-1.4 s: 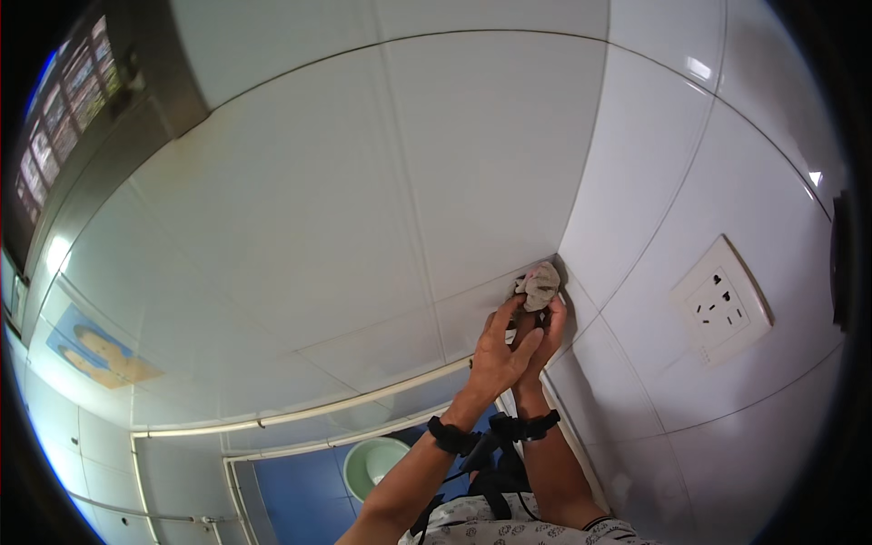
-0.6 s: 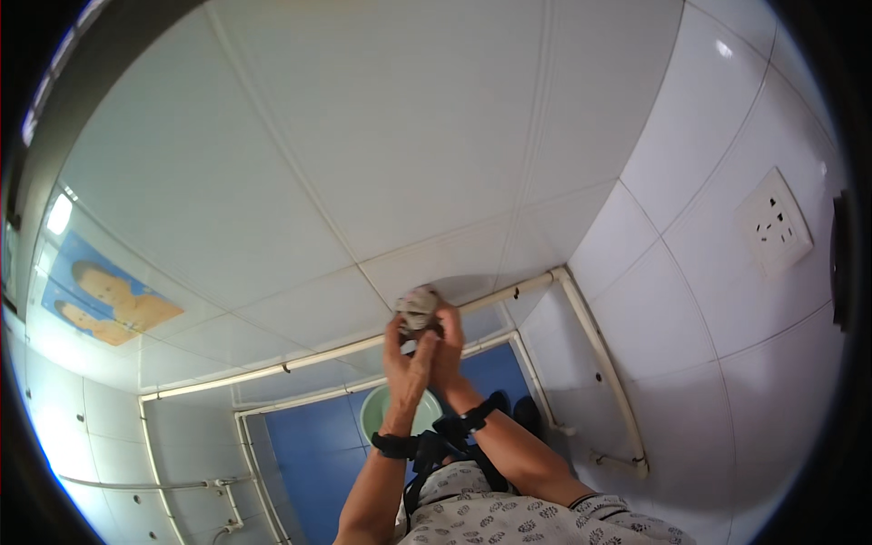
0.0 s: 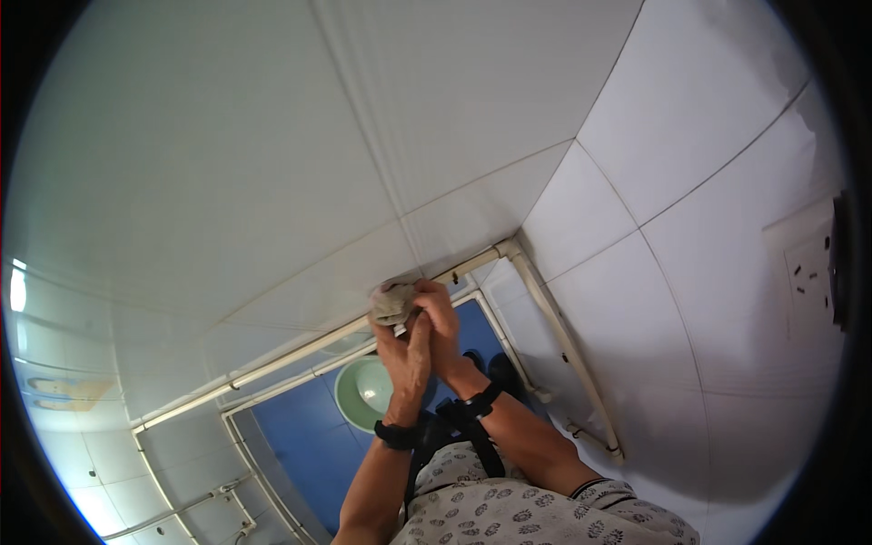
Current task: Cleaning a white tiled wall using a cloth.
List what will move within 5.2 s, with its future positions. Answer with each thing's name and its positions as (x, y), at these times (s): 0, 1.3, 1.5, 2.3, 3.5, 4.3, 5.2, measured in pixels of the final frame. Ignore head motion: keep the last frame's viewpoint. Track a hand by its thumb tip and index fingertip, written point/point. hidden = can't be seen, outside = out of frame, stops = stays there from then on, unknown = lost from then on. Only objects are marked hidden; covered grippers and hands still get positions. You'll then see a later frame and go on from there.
crumpled gray cleaning cloth: (394, 302) (355, 327) (306, 356) (498, 260) (282, 351) (527, 231) (282, 328)
left hand: (418, 317)/(391, 296) (364, 336)/(350, 321) (316, 360)/(304, 350) (510, 281)/(490, 258) (291, 368)/(280, 351) (534, 271)/(512, 241) (283, 374)/(264, 339)
right hand: (407, 312)/(410, 299) (355, 340)/(366, 327) (312, 363)/(320, 352) (494, 276)/(505, 262) (291, 367)/(292, 357) (521, 266)/(542, 236) (290, 356)/(296, 336)

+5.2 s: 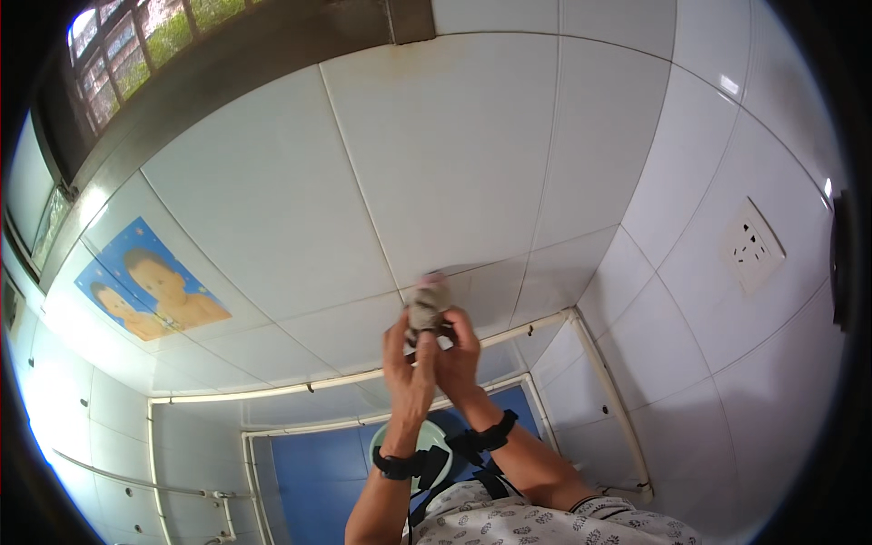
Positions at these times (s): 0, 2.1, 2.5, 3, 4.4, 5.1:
crumpled gray cleaning cloth: (428, 305) (413, 282) (576, 224) (636, 209) (557, 183) (632, 164)
left hand: (424, 334)/(407, 312) (435, 305)/(419, 285) (585, 267)/(557, 237) (639, 256)/(613, 215) (571, 243)/(529, 194) (630, 237)/(602, 174)
right hand: (422, 331)/(434, 315) (428, 308)/(441, 274) (573, 252)/(595, 227) (632, 238)/(628, 221) (552, 217)/(571, 196) (614, 196)/(620, 181)

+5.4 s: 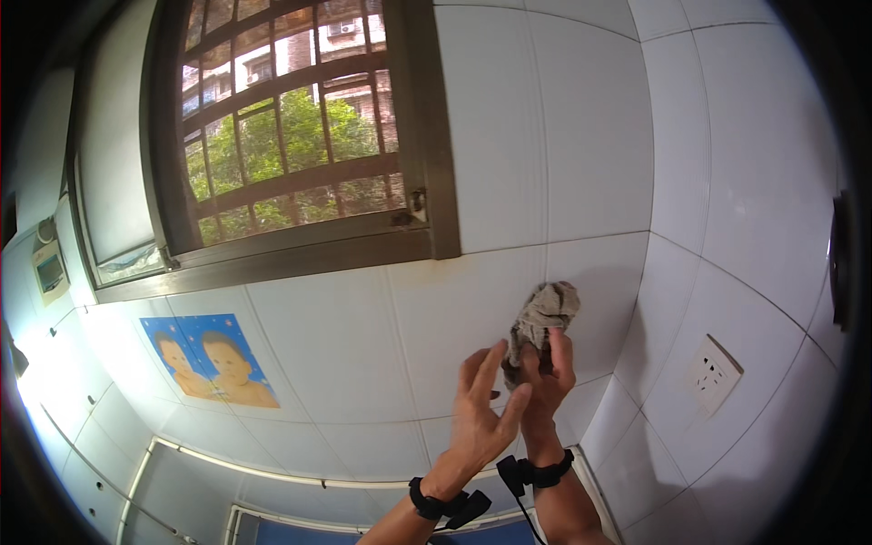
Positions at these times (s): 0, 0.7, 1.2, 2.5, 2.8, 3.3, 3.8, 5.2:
crumpled gray cleaning cloth: (544, 319) (402, 301) (620, 241) (401, 307) (368, 251) (334, 269) (324, 291) (273, 305)
left hand: (526, 386)/(501, 342) (445, 366)/(404, 324) (639, 307)/(612, 263) (414, 378)/(405, 351) (424, 392)/(415, 365) (421, 397)/(413, 377) (429, 414)/(423, 397) (412, 441)/(409, 429)
right hand: (528, 347)/(543, 328) (419, 338)/(423, 312) (621, 278)/(639, 255) (423, 328)/(411, 304) (393, 283)/(374, 259) (361, 290)/(346, 267) (353, 306)/(335, 290) (294, 316)/(277, 312)

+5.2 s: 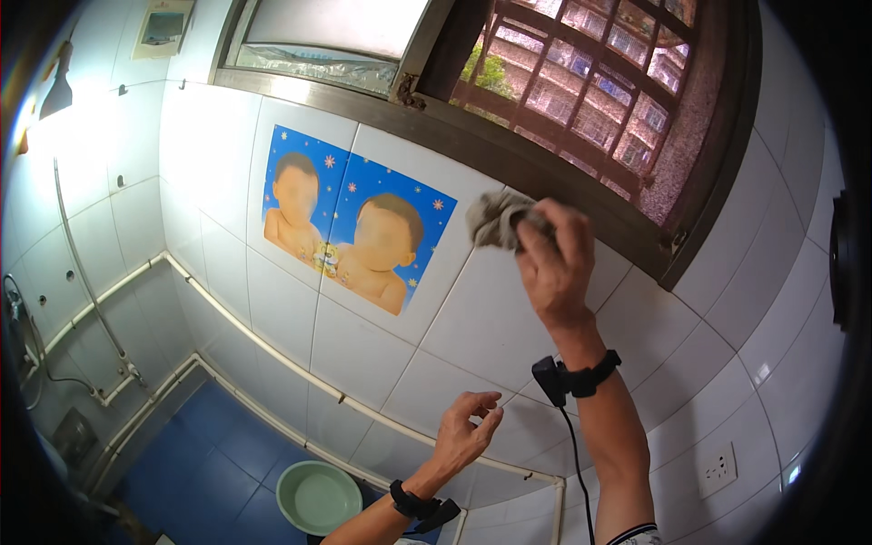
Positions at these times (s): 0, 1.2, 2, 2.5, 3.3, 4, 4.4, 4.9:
crumpled gray cleaning cloth: (503, 221) (467, 292) (601, 259) (605, 292) (493, 374) (527, 297) (499, 295) (457, 318)
left hand: (500, 409)/(498, 396) (496, 418)/(495, 407) (498, 421)/(493, 410) (502, 425)/(497, 414) (501, 423)/(498, 414) (496, 420)/(492, 410) (478, 415)/(475, 403) (466, 413)/(464, 403)
right hand: (513, 244)/(507, 231) (484, 310)/(476, 301) (610, 275)/(610, 265) (612, 305)/(613, 300) (496, 391)/(495, 383) (541, 305)/(540, 298) (513, 305)/(511, 298) (472, 327)/(468, 321)

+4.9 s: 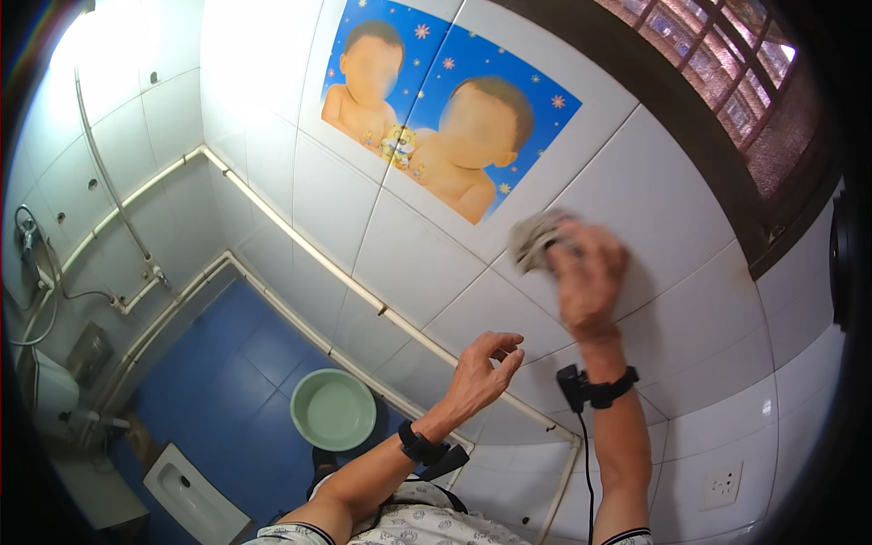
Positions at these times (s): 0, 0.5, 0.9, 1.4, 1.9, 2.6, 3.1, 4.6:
crumpled gray cleaning cloth: (542, 241) (502, 277) (491, 304) (492, 305) (522, 348) (563, 339) (537, 315) (435, 330)
left hand: (520, 352)/(518, 339) (506, 358)/(503, 346) (498, 357)/(486, 326) (501, 335)/(489, 303) (522, 375)/(516, 350) (563, 373)/(550, 334) (529, 343)/(518, 310) (434, 346)/(427, 333)
right hand: (556, 256)/(554, 248) (513, 293)/(510, 283) (497, 318)/(495, 312) (477, 337)/(490, 318) (517, 366)/(532, 357) (551, 365)/(562, 353) (518, 346)/(533, 332) (436, 353)/(438, 341)

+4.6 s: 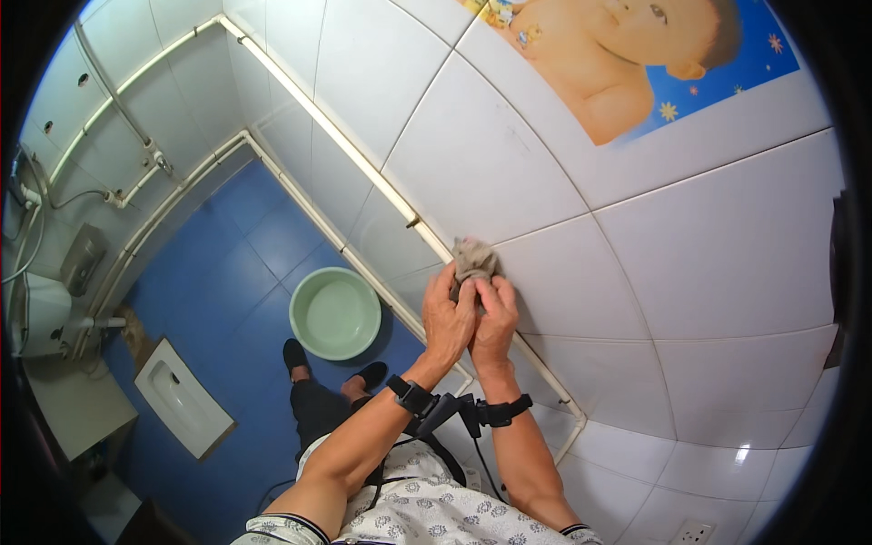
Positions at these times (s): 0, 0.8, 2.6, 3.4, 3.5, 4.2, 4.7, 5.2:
crumpled gray cleaning cloth: (474, 262) (473, 263) (466, 269) (463, 248) (465, 252) (469, 288) (498, 313) (523, 336)
left hand: (469, 283)/(463, 263) (467, 280)/(467, 270) (469, 276)/(460, 278) (456, 269)/(452, 271) (460, 269)/(456, 269) (470, 304)/(465, 298) (499, 325)/(496, 314) (522, 352)/(516, 340)
right hand: (469, 291)/(475, 277) (467, 295)/(475, 276) (469, 293)/(473, 279) (462, 286)/(468, 270) (465, 286)/(471, 270) (473, 315)/(484, 299) (500, 336)/(512, 326) (515, 352)/(529, 350)

